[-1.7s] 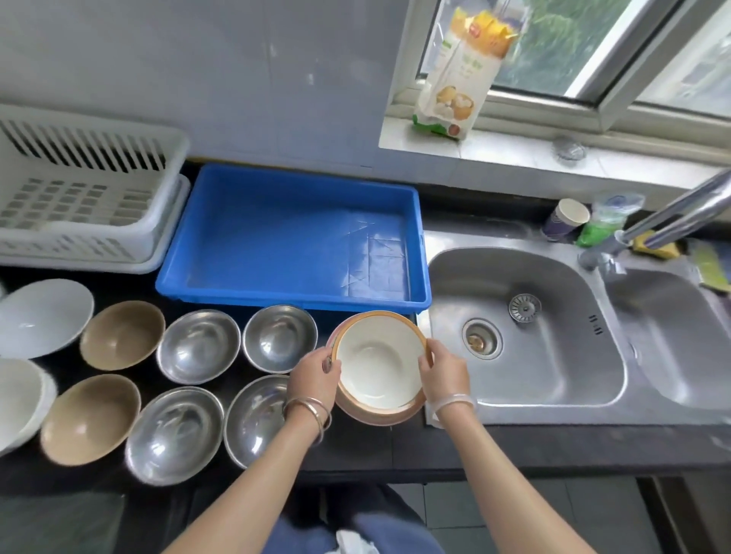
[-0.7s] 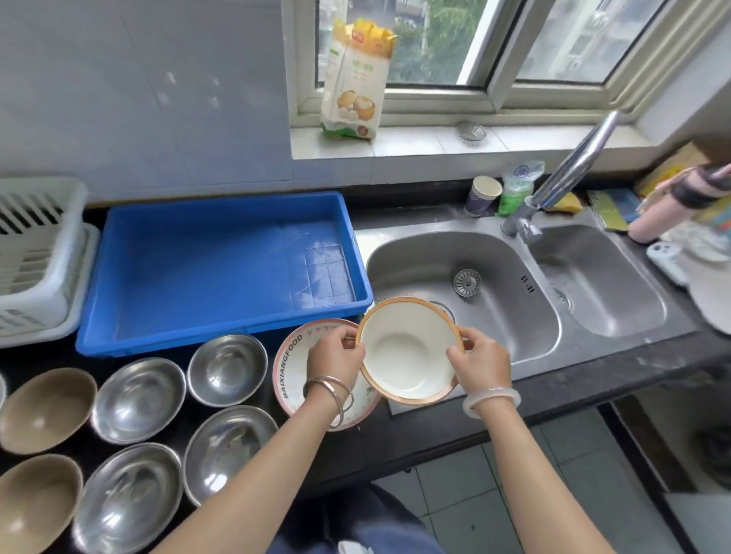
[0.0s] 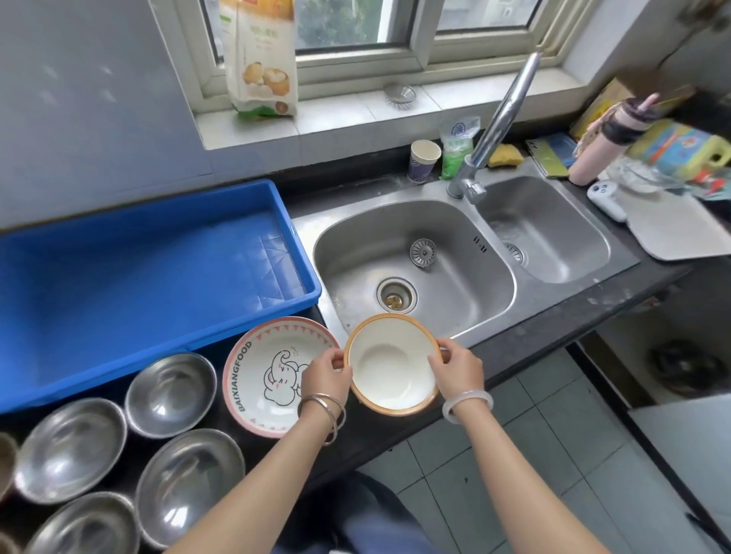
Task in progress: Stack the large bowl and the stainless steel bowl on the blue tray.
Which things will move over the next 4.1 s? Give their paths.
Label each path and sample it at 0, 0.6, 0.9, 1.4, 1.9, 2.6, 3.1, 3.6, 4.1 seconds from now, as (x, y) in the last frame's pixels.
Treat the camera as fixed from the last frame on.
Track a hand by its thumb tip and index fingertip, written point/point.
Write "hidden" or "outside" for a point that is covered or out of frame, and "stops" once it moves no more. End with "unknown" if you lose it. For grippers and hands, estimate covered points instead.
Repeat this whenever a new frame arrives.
pink-rimmed elephant bowl: (281, 377) (281, 377) (281, 377) (281, 378) (250, 363) (103, 302) (81, 302) (79, 294) (58, 270)
left hand: (350, 362)/(347, 352) (328, 362)/(322, 347) (261, 383)/(249, 360) (232, 416)/(239, 387) (190, 391)/(191, 375) (49, 320)/(52, 314) (38, 321)/(44, 310) (59, 333)/(70, 329) (37, 309)/(49, 305)
right hand: (433, 354)/(430, 344) (426, 340)/(425, 323) (336, 326)/(334, 312) (315, 327)/(309, 330) (288, 315)/(282, 317) (177, 275)/(177, 269) (157, 287)/(164, 279) (145, 288)/(151, 283) (128, 271)/(134, 266)

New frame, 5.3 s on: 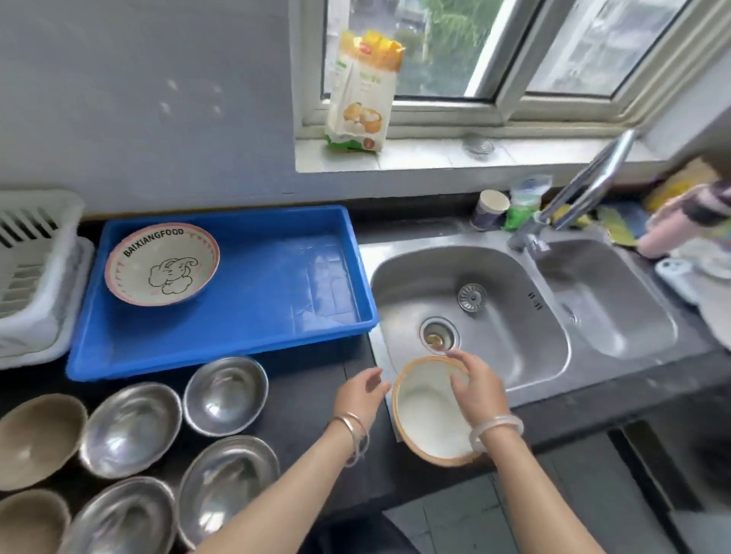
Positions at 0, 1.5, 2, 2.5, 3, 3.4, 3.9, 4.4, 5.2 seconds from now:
orange-rimmed large bowl: (436, 411) (193, 263) (166, 254) stops
stainless steel bowl: (225, 395) (225, 395) (225, 395) (225, 395) (225, 395) (225, 395) (237, 393) (272, 377) (263, 431)
stainless steel bowl: (227, 489) (227, 489) (227, 489) (227, 489) (227, 489) (227, 489) (242, 489) (257, 465) (266, 444)
left hand: (389, 380)/(383, 368) (143, 288)/(147, 273) (126, 277)/(125, 260) (123, 279)/(126, 263) (126, 306)/(117, 292) (188, 433)/(186, 421) (195, 461)/(213, 443) (210, 448)/(221, 434) (214, 434)/(225, 429)
right hand: (455, 380)/(445, 358) (238, 250)/(231, 245) (211, 241)/(200, 246) (201, 241)/(205, 240) (204, 246)/(205, 238) (256, 367)/(245, 371) (273, 390)/(266, 401) (311, 378)/(308, 391) (303, 410)/(304, 413)

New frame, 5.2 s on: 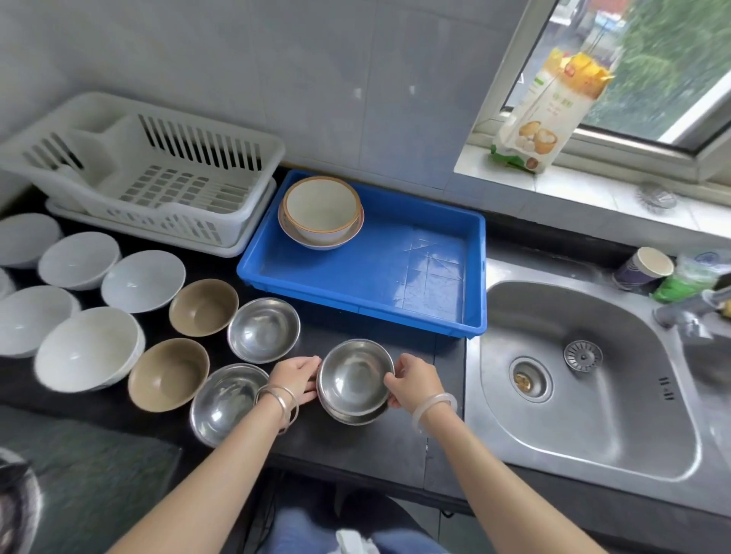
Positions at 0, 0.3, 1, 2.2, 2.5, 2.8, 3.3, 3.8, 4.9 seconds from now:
stainless steel bowl: (356, 377) (359, 381) (364, 354) (398, 246) (394, 242) (395, 225) stops
stainless steel bowl: (353, 390) (357, 390) (364, 364) (397, 254) (393, 249) (394, 232) (393, 227) stops
stainless steel bowl: (228, 403) (228, 403) (228, 403) (228, 403) (228, 403) (228, 403) (228, 403) (228, 403) (269, 389)
left hand: (319, 361)/(324, 362) (326, 380)/(326, 366) (332, 346)/(332, 336) (374, 245)/(376, 244) (373, 243)/(374, 247) (375, 233)/(377, 237) (374, 233)/(380, 236) (336, 287)/(332, 279) (234, 400)/(230, 387)
right hand: (392, 376)/(393, 379) (392, 375)/(396, 377) (393, 352)/(394, 349) (421, 247)/(422, 251) (418, 250)/(419, 253) (416, 237)/(417, 240) (416, 233)/(414, 238) (374, 275)/(367, 274) (310, 327)/(304, 325)

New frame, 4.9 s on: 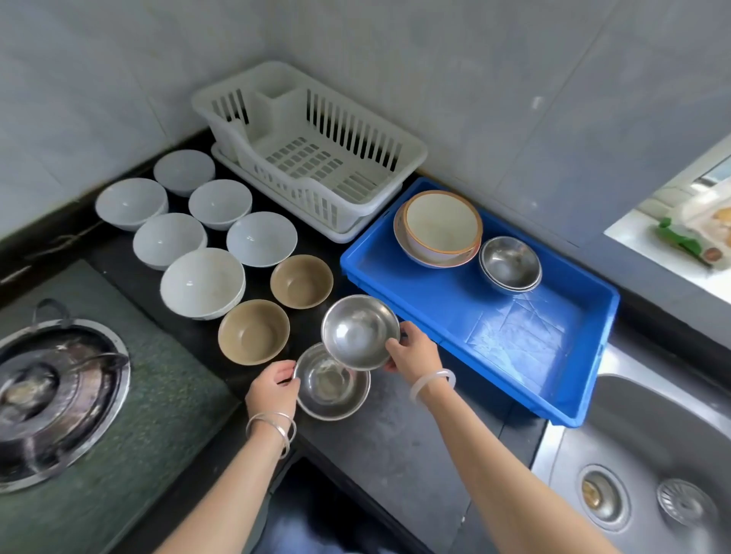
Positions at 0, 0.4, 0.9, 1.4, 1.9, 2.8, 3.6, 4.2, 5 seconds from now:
stainless steel bowl: (361, 331) (342, 372) (344, 374) (430, 301) (523, 260) (517, 257) stops
stainless steel bowl: (331, 384) (338, 381) (343, 378) (429, 306) (521, 263) (515, 260) stops
small tan bowl: (302, 281) (302, 281) (302, 281) (302, 281) (302, 281) (302, 281) (302, 281) (302, 281) (268, 333)
small tan bowl: (254, 331) (254, 331) (254, 331) (254, 331) (254, 331) (254, 331) (254, 331) (260, 336) (277, 345)
left hand: (297, 379)/(298, 365) (302, 366)/(309, 363) (312, 370)/(311, 360) (397, 292)/(397, 286) (494, 257)/(490, 244) (493, 261)/(496, 248) (374, 303)/(374, 282) (234, 358)/(221, 327) (230, 337)/(242, 337)
right hand: (390, 341)/(386, 337) (372, 368)/(375, 360) (375, 368)/(373, 359) (464, 308)/(458, 303) (555, 271)/(548, 268) (539, 270)/(534, 263) (414, 308)/(407, 316) (320, 295)/(329, 288) (302, 325)/(298, 323)

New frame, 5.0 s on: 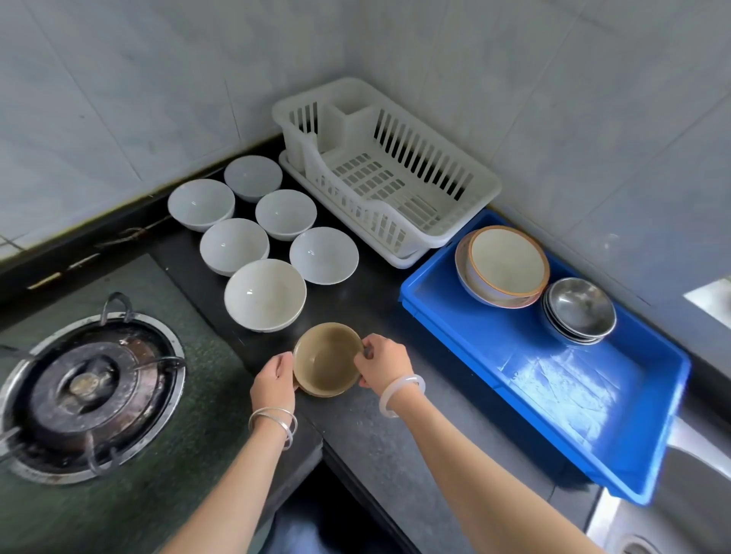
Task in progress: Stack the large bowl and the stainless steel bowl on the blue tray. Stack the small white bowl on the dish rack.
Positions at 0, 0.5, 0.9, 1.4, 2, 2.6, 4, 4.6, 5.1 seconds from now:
small tan bowl: (329, 358) (334, 357) (442, 329) (598, 376) (611, 377) (630, 359) stops
small tan bowl: (326, 364) (333, 361) (433, 334) (581, 378) (596, 380) (618, 363) (625, 359) stops
small white bowl: (324, 256) (324, 256) (324, 256) (324, 256) (324, 256) (324, 256) (324, 256) (326, 257) (291, 271)
left hand: (287, 355)/(297, 355) (300, 357)/(306, 348) (407, 322)/(411, 318) (564, 363)/(561, 356) (579, 374)/(577, 368) (601, 364)/(605, 362) (359, 324)/(356, 304) (255, 322)/(227, 301) (233, 315)/(230, 303)
right hand: (361, 352)/(357, 350) (363, 357)/(363, 343) (475, 335)/(467, 328) (619, 405)/(606, 389) (622, 411)/(616, 398) (627, 389)/(624, 380) (415, 306)/(403, 309) (346, 282)/(345, 274) (331, 274)/(321, 275)

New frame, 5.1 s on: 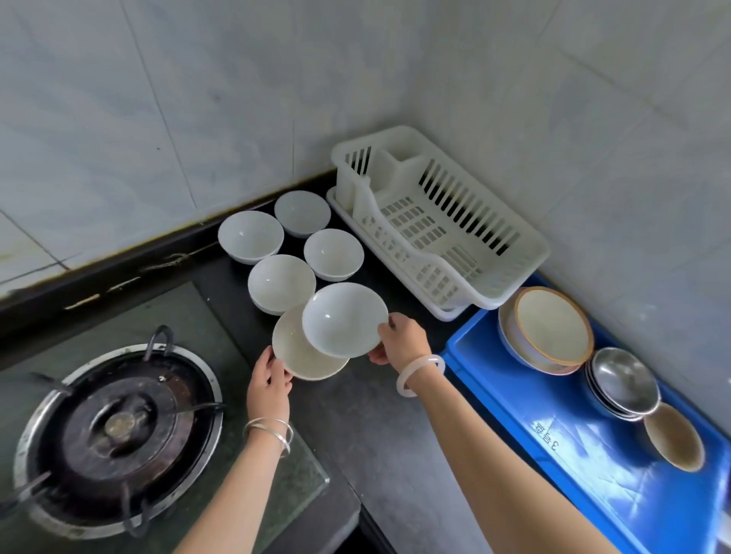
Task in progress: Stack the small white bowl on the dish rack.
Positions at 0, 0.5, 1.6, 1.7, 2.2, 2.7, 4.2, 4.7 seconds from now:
small white bowl: (345, 320) (319, 340) (354, 299) (373, 273) (430, 194) (421, 199) (423, 192) (423, 192)
small white bowl: (306, 346) (309, 339) (353, 305) (372, 278) (429, 202) (420, 208) (419, 202) (419, 202)
left hand: (279, 359)/(273, 344) (280, 350)/(277, 339) (316, 303)/(319, 292) (335, 275)/(338, 266) (399, 194)/(408, 191) (395, 201)/(399, 201) (303, 273)/(296, 256) (270, 304)/(251, 282)
right hand: (385, 327)/(374, 326) (358, 337)/(353, 336) (385, 306)/(380, 292) (406, 281)/(401, 267) (452, 207)/(451, 203) (444, 208)/(443, 210) (377, 254)/(375, 252) (354, 271)/(353, 264)

